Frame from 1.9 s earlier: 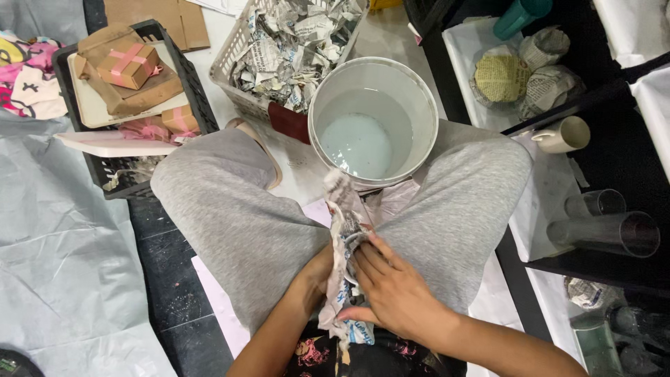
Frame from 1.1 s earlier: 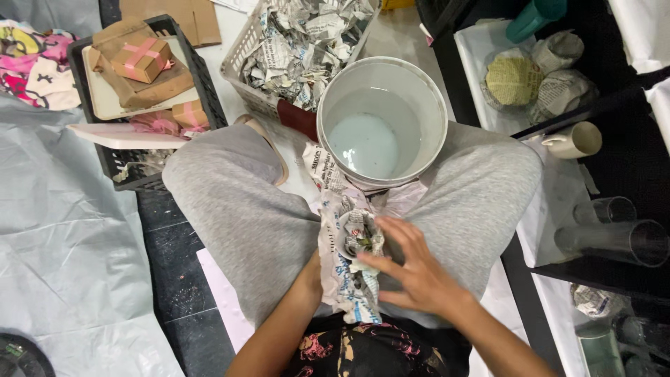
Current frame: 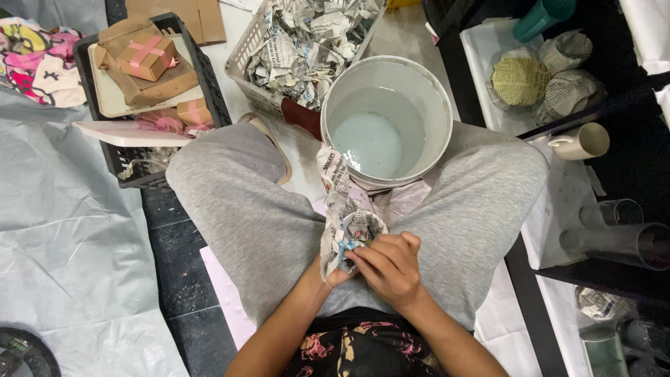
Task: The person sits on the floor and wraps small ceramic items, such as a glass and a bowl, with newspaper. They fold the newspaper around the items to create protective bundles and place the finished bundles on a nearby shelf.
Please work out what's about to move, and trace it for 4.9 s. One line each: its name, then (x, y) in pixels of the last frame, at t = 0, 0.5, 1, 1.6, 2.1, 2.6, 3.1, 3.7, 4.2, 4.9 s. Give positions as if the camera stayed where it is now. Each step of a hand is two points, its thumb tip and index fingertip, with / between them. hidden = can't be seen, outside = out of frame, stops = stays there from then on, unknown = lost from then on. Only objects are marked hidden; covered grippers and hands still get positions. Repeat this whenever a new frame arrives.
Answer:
newspaper-wrapped glass: (352, 237) (352, 240) (353, 242) (350, 231) (356, 233) (368, 240) (361, 270) (360, 269) (361, 260) (372, 263)
left hand: (340, 209)/(361, 205) (342, 213)/(366, 212) (341, 216)/(363, 222) (322, 217)/(355, 213) (340, 252)/(370, 217) (362, 271)/(370, 231) (352, 317)/(388, 256) (378, 271)/(369, 223) (372, 246)/(353, 216) (390, 275)/(354, 231)
right hand: (349, 258)/(361, 252) (341, 279)/(364, 255) (353, 264)/(367, 259) (332, 275)/(353, 250) (345, 267)/(368, 256) (356, 269)/(381, 258) (361, 304)/(378, 286) (381, 279)/(393, 276) (349, 301)/(374, 257) (363, 284)/(369, 264)

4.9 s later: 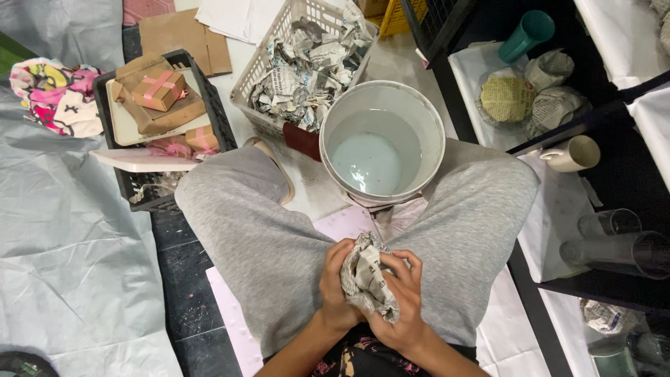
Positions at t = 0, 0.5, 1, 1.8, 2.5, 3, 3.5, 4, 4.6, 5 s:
newspaper-wrapped glass: (366, 276) (370, 292) (372, 299) (365, 291) (383, 297) (385, 307) (400, 340) (403, 340) (402, 337) (419, 307)
left hand: (386, 288)/(348, 246) (375, 326)/(372, 248) (381, 324)/(364, 266) (382, 327)/(357, 258) (386, 345)/(373, 263) (355, 262)/(358, 296) (379, 296)/(381, 325) (380, 291)/(376, 324) (378, 276)/(370, 319) (383, 263)/(421, 272)
right hand: (358, 297)/(364, 277) (358, 320)/(370, 309) (378, 314)/(397, 282) (349, 339)/(362, 291) (390, 301)/(399, 308) (424, 268)/(406, 282) (426, 319)/(423, 339) (417, 317)/(408, 308) (381, 350)/(396, 333) (416, 334)/(413, 328)

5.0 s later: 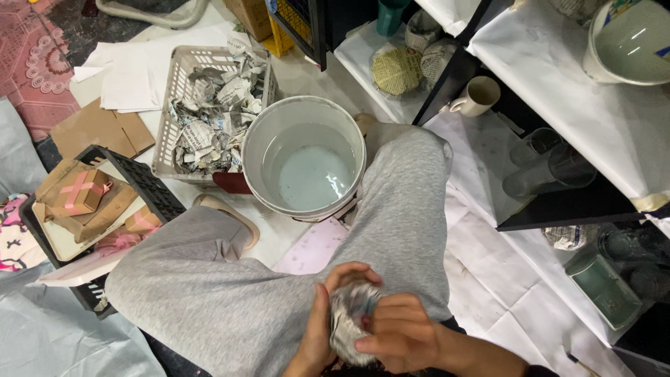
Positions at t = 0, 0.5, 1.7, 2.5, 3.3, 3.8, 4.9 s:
newspaper-wrapped glass: (354, 319) (331, 282) (356, 271) (479, 151) (531, 30) stops
left hand: (318, 286)/(362, 277) (300, 254)/(337, 259) (306, 256)/(357, 251) (476, 188)/(452, 135) (513, 85)/(499, 52) (511, 94)/(505, 61) (188, 175)/(179, 167)
right hand: (372, 341)/(363, 339) (339, 322)/(342, 296) (350, 305)/(359, 234) (449, 176)/(539, 123) (508, 97)/(541, 66) (495, 111)/(521, 83) (237, 170)/(224, 171)

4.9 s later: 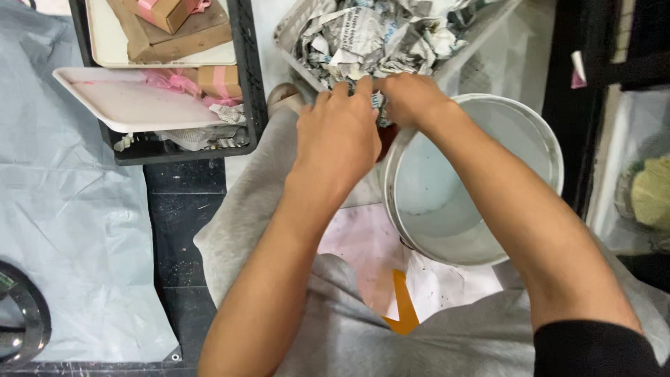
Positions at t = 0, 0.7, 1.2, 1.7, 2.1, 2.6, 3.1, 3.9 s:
crumpled newspaper piece: (379, 96) (351, 68) (380, 66) (404, 68) (410, 68) (442, 116) (439, 276) (457, 345)
left hand: (370, 115)/(363, 86) (354, 114)/(348, 65) (355, 108)/(347, 67) (389, 125)/(370, 64) (384, 96)/(384, 38) (422, 124)/(424, 78) (443, 275)/(443, 232) (413, 343)/(424, 323)
right hand: (393, 106)/(373, 89) (362, 88)/(349, 66) (379, 63)/(372, 39) (395, 73)/(377, 50) (411, 31)/(400, 43) (468, 133)/(472, 58) (482, 281)/(476, 266) (500, 343)/(491, 325)

